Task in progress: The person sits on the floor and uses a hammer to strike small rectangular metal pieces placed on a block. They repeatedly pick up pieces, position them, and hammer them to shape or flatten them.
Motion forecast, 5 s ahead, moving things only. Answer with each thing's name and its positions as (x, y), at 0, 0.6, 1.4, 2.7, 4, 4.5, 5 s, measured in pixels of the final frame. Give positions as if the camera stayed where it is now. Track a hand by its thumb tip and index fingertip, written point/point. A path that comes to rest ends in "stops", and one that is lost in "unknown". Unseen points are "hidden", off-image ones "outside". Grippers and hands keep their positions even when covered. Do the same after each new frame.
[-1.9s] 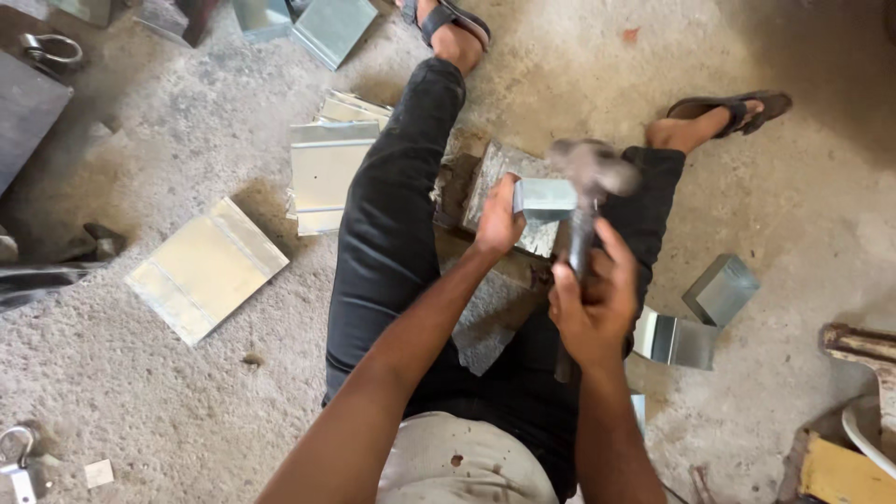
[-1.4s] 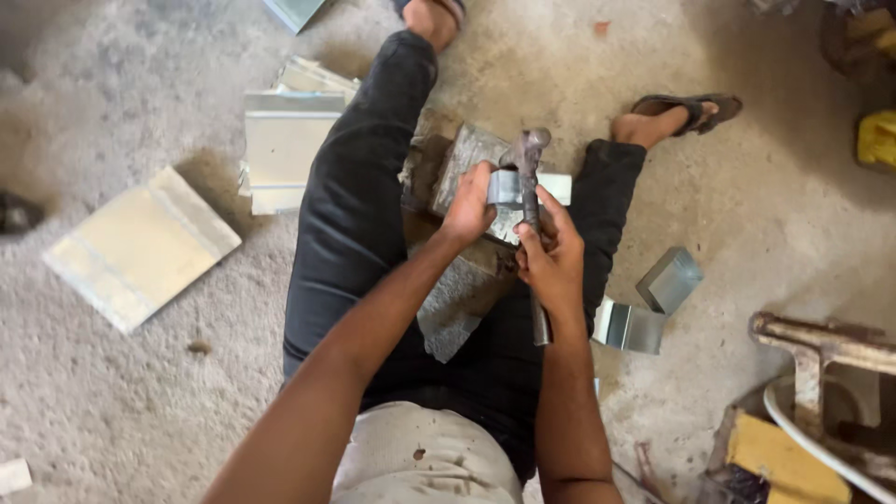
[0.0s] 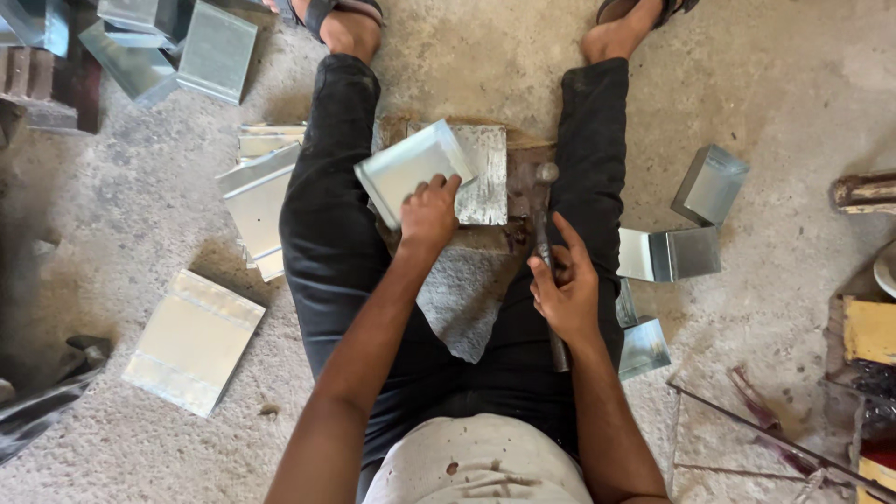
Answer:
ball-peen hammer: (547, 252) (607, 261) (493, 226) (531, 233) (510, 230) (498, 213) (483, 218)
folded sheet-metal box: (413, 171) (460, 149) (480, 140) (443, 186) (463, 138) (473, 136) (464, 131)
left hand: (449, 207)/(458, 184) (412, 156)/(422, 167) (444, 155)/(453, 144) (407, 184)/(405, 165) (473, 146)/(497, 104) (500, 122)/(510, 105) (488, 132)/(502, 85)
right hand: (532, 260)/(557, 217) (571, 296)/(634, 256) (502, 259)/(522, 212) (519, 223)/(538, 191) (493, 226)/(515, 193) (489, 210)/(496, 185) (476, 219)/(475, 191)

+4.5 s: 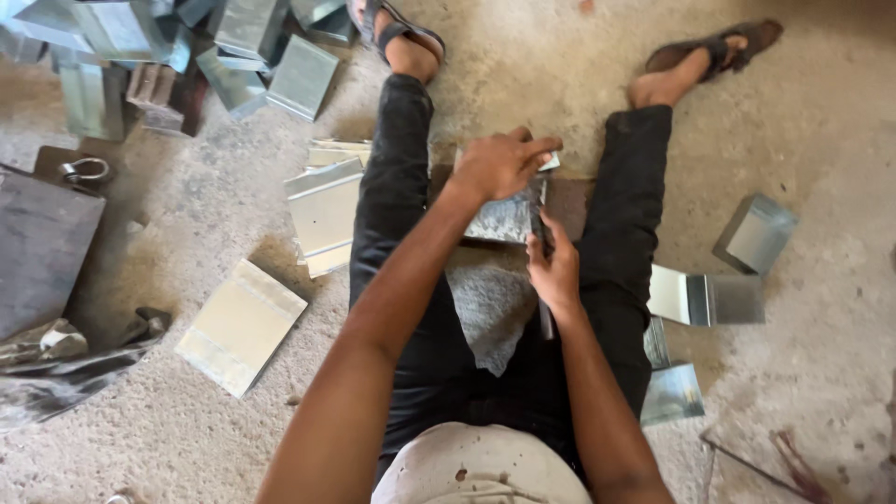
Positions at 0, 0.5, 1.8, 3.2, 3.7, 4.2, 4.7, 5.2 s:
ball-peen hammer: (539, 241) (524, 243) (534, 248) (537, 262) (537, 262) (537, 262) (543, 248) (551, 242)
folded sheet-metal box: (521, 165) (516, 156) (385, 183) hidden hidden (225, 4) stops
folded sheet-metal box: (736, 298) (736, 298) (736, 298) (735, 294) (709, 316) (617, 237) (455, 191) (478, 201)
left hand: (549, 155)/(561, 140) (537, 163)/(555, 121) (346, 213)/(325, 178) (421, 240)/(430, 236) (436, 240)/(447, 237) (480, 238)/(493, 207) (435, 171)/(430, 133) (473, 179)/(503, 159)
right hand: (531, 238)/(540, 215) (517, 245)/(520, 218) (525, 250)/(539, 225) (686, 271)/(745, 301) (696, 319)/(717, 330) (706, 294)/(656, 254) (527, 234)/(529, 220) (540, 230)/(568, 192)

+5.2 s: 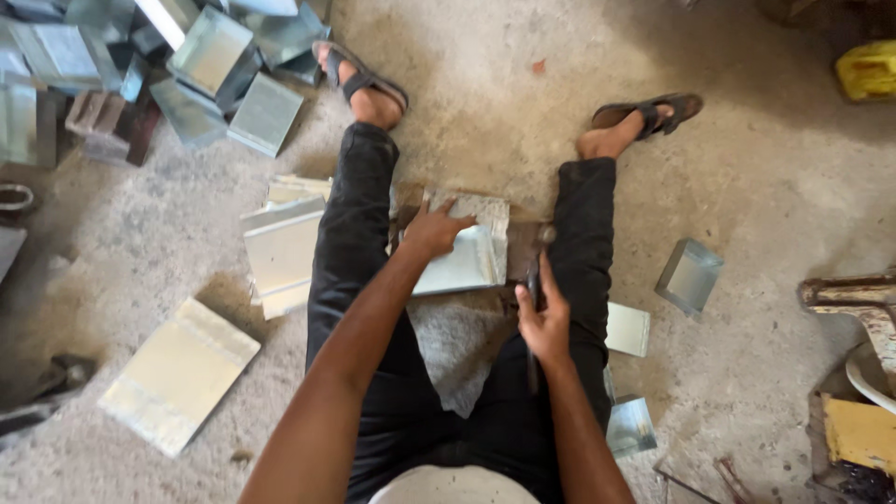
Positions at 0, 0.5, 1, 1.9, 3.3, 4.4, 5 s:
ball-peen hammer: (533, 301) (524, 297) (606, 277) (534, 307) (513, 271) (527, 322) (590, 283)
folded sheet-metal box: (455, 259) (452, 264) (456, 244) (443, 236) (449, 236) (442, 229) (445, 243)
left hand: (447, 237)/(475, 219) (456, 236)/(477, 228) (478, 237)/(478, 232) (455, 241)/(463, 218) (455, 244)/(459, 217) (478, 260)/(460, 256) (483, 215)/(465, 233)
right hand: (519, 289)/(543, 254) (513, 293)/(526, 269) (585, 288)/(623, 254) (522, 307)/(543, 264) (510, 266)/(530, 223) (512, 318)/(526, 291) (574, 303)/(613, 275)

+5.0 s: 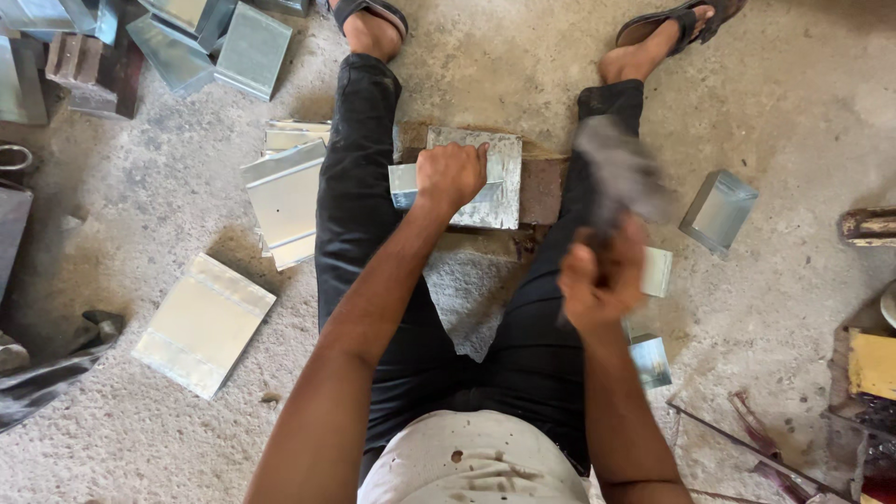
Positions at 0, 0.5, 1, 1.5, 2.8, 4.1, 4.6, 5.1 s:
ball-peen hammer: (602, 231) (587, 252) (568, 210) (543, 280) (532, 254) (552, 249) (569, 229) (554, 260)
folded sheet-metal box: (441, 183) (440, 182) (438, 179) (474, 161) (446, 159) (459, 184) (459, 185) (504, 172)
left hand: (485, 147)/(467, 168) (489, 148)/(470, 167) (488, 145)/(471, 164) (457, 130)/(462, 150) (424, 152)/(413, 135) (488, 176)/(493, 164) (489, 173)/(489, 169) (471, 184)/(463, 151)
right hand: (584, 249)/(629, 218) (575, 265)/(603, 223) (556, 218)/(580, 175) (529, 276)/(552, 236) (521, 250)/(539, 223) (540, 243)/(564, 214) (551, 219)/(569, 182) (544, 291)/(578, 231)

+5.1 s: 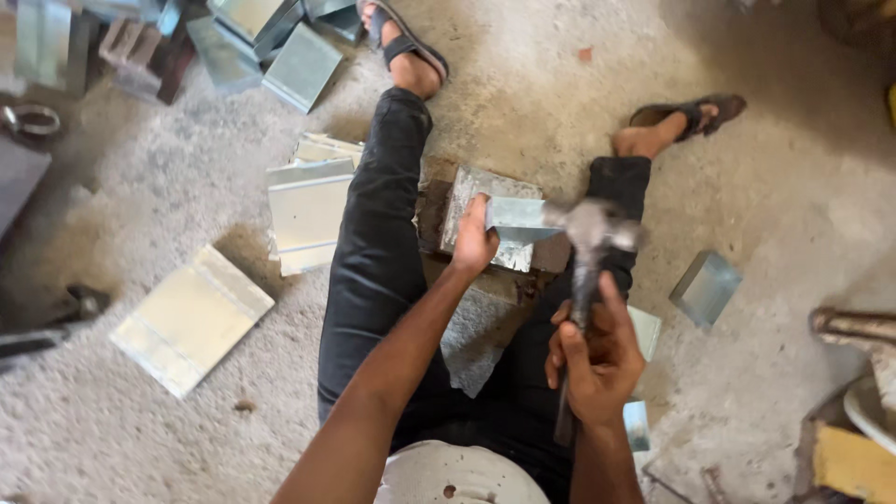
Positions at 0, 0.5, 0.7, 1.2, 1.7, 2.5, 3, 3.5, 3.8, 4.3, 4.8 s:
ball-peen hammer: (581, 301) (537, 233) (527, 248) (585, 238) (557, 290) (550, 311) (582, 305) (566, 311) (574, 331) (516, 288) (555, 293)
folded sheet-metal box: (524, 218) (528, 215) (522, 216) (459, 220) (467, 222) (473, 218) (461, 240) (463, 242) (493, 219) (516, 211) (489, 228)
left hand: (490, 225)/(489, 194) (492, 227)/(494, 200) (491, 224)/(495, 202) (498, 208)/(499, 203) (500, 202)/(498, 201) (503, 251)/(482, 248) (507, 213)/(483, 230) (508, 213)/(487, 228) (499, 195)/(486, 219) (472, 199)/(474, 220) (454, 214)/(452, 216)
right hand: (569, 328)/(605, 278) (536, 261)/(564, 210) (520, 256)/(534, 210) (576, 253)/(606, 211) (545, 285)/(562, 261) (536, 306)/(555, 282) (562, 311)/(587, 280) (550, 306)/(561, 275) (562, 333)/(584, 300) (509, 297)/(521, 260) (547, 289)/(574, 261)

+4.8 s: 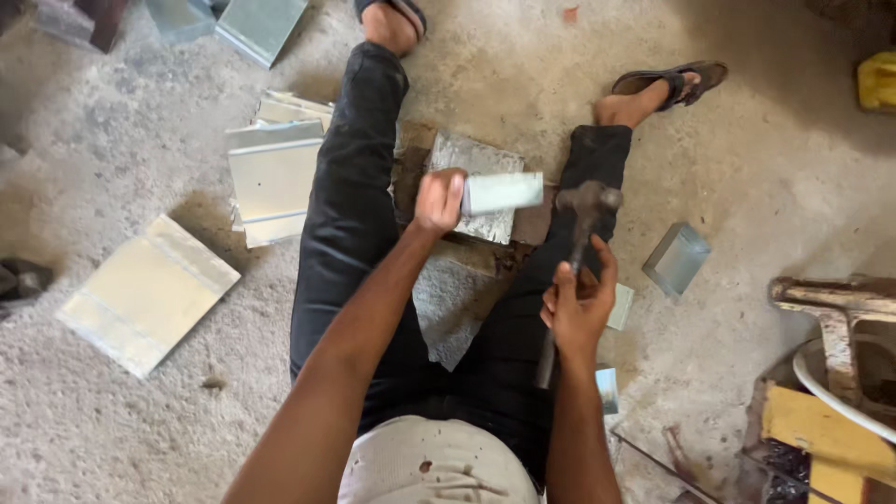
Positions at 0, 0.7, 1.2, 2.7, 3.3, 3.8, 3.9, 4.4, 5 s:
ball-peen hammer: (571, 269) (557, 286) (583, 276) (525, 253) (546, 297) (588, 288) stops
folded sheet-metal box: (501, 193) (481, 175) (497, 170) (507, 166) (399, 123) hidden hidden hidden hidden
folded sheet-metal box: (620, 305) (620, 305) (620, 305) (620, 305) (620, 305) (620, 305) (620, 305) (616, 298) (651, 270)
left hand: (466, 177)/(462, 179) (452, 173)/(436, 125) (464, 156)/(485, 97) (464, 187)/(469, 153) (457, 123)/(451, 91) (471, 190)/(471, 161) (468, 228)/(468, 204) (436, 222)/(440, 216) (490, 230)/(498, 225)
right hand: (561, 263)/(591, 236) (530, 279)/(549, 258) (544, 301)/(571, 273) (510, 253)/(525, 229) (515, 284)/(521, 267) (650, 308)/(662, 298) (641, 309)/(669, 294) (607, 306)/(623, 272) (690, 284)/(679, 253)

